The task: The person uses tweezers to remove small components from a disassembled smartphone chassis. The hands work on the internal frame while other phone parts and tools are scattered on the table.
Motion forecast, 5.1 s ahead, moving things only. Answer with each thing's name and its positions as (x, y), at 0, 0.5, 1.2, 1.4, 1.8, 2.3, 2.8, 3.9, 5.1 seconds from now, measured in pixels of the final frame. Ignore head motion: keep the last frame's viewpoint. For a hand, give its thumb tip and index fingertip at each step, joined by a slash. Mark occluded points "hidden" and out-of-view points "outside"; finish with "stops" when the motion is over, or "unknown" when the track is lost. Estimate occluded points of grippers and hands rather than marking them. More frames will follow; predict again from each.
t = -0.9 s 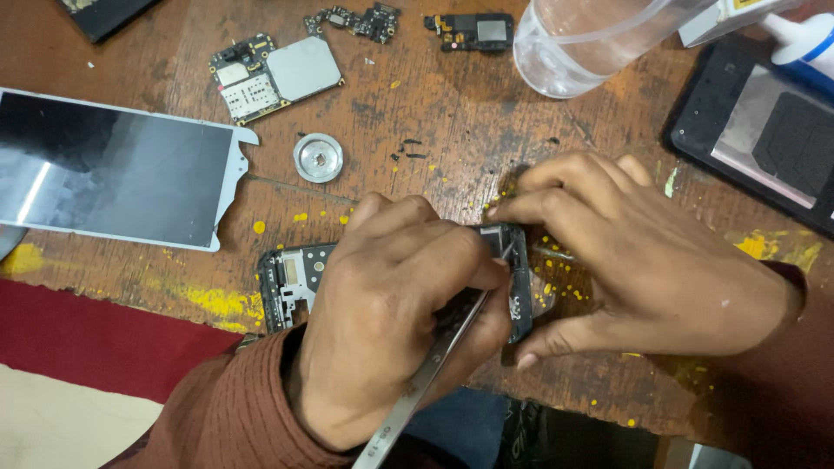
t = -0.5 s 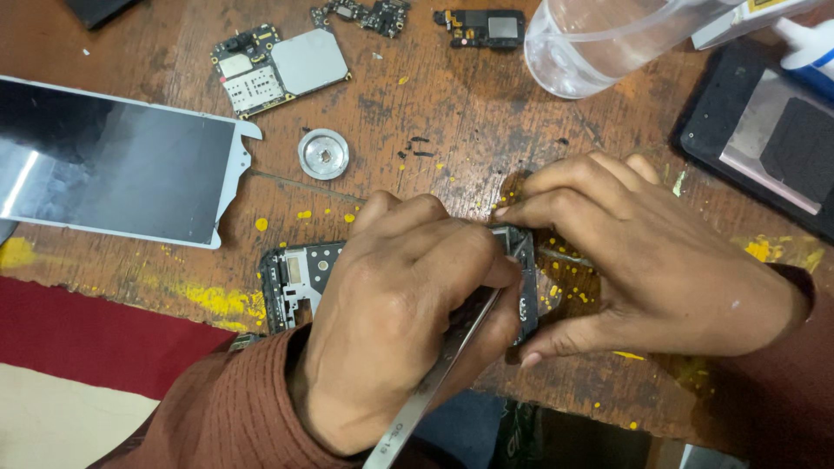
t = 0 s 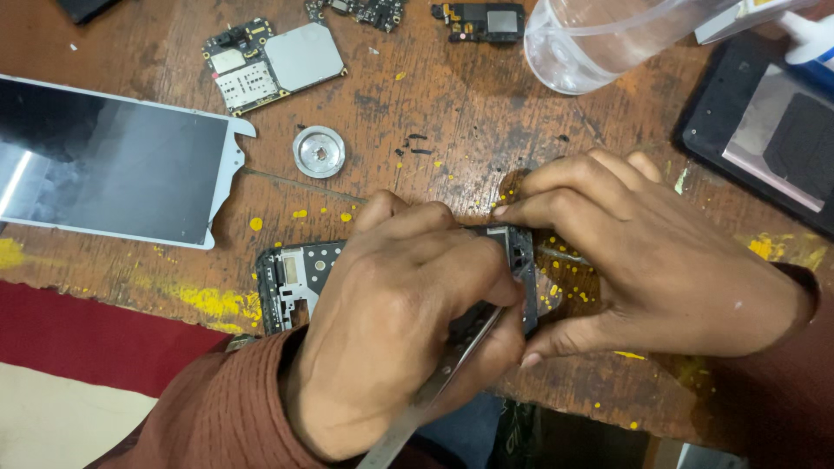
metal tweezers: (440, 378) (435, 377) (410, 373) (417, 382) (380, 389) (381, 385) (370, 372) (454, 400) (458, 398)
black smartphone chassis: (396, 293) (395, 293) (396, 294) (397, 297) (398, 304) (395, 306) (410, 294) (406, 275) (407, 273)
left hand: (509, 327)/(494, 309) (508, 322)/(496, 303) (511, 301)/(496, 287) (487, 346)/(461, 321) (415, 342)/(420, 300) (400, 341)/(406, 308) (406, 326)/(405, 310) (486, 350)/(466, 350) (497, 352)/(465, 348)
right hand: (545, 378)/(509, 213) (540, 379)/(507, 215) (540, 378)/(511, 216) (541, 373)/(515, 218) (553, 383)/(520, 215) (552, 281)/(521, 210) (564, 226)/(548, 199) (553, 356)/(561, 304) (553, 355)/(544, 310)

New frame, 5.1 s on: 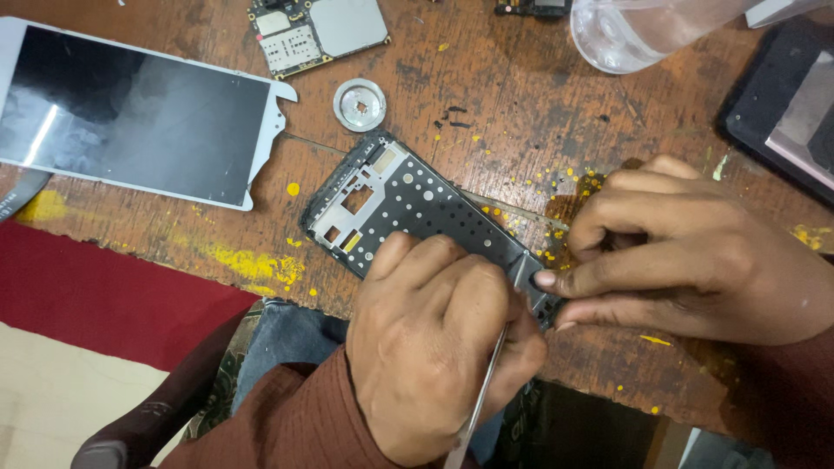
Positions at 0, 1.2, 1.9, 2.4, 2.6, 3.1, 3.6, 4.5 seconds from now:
left hand: (527, 328)/(500, 319) (522, 329)/(499, 322) (514, 346)/(490, 330) (521, 348)/(493, 330) (526, 347)/(498, 328) (522, 338)/(495, 326) (525, 336)/(496, 327) (521, 351)/(501, 329)

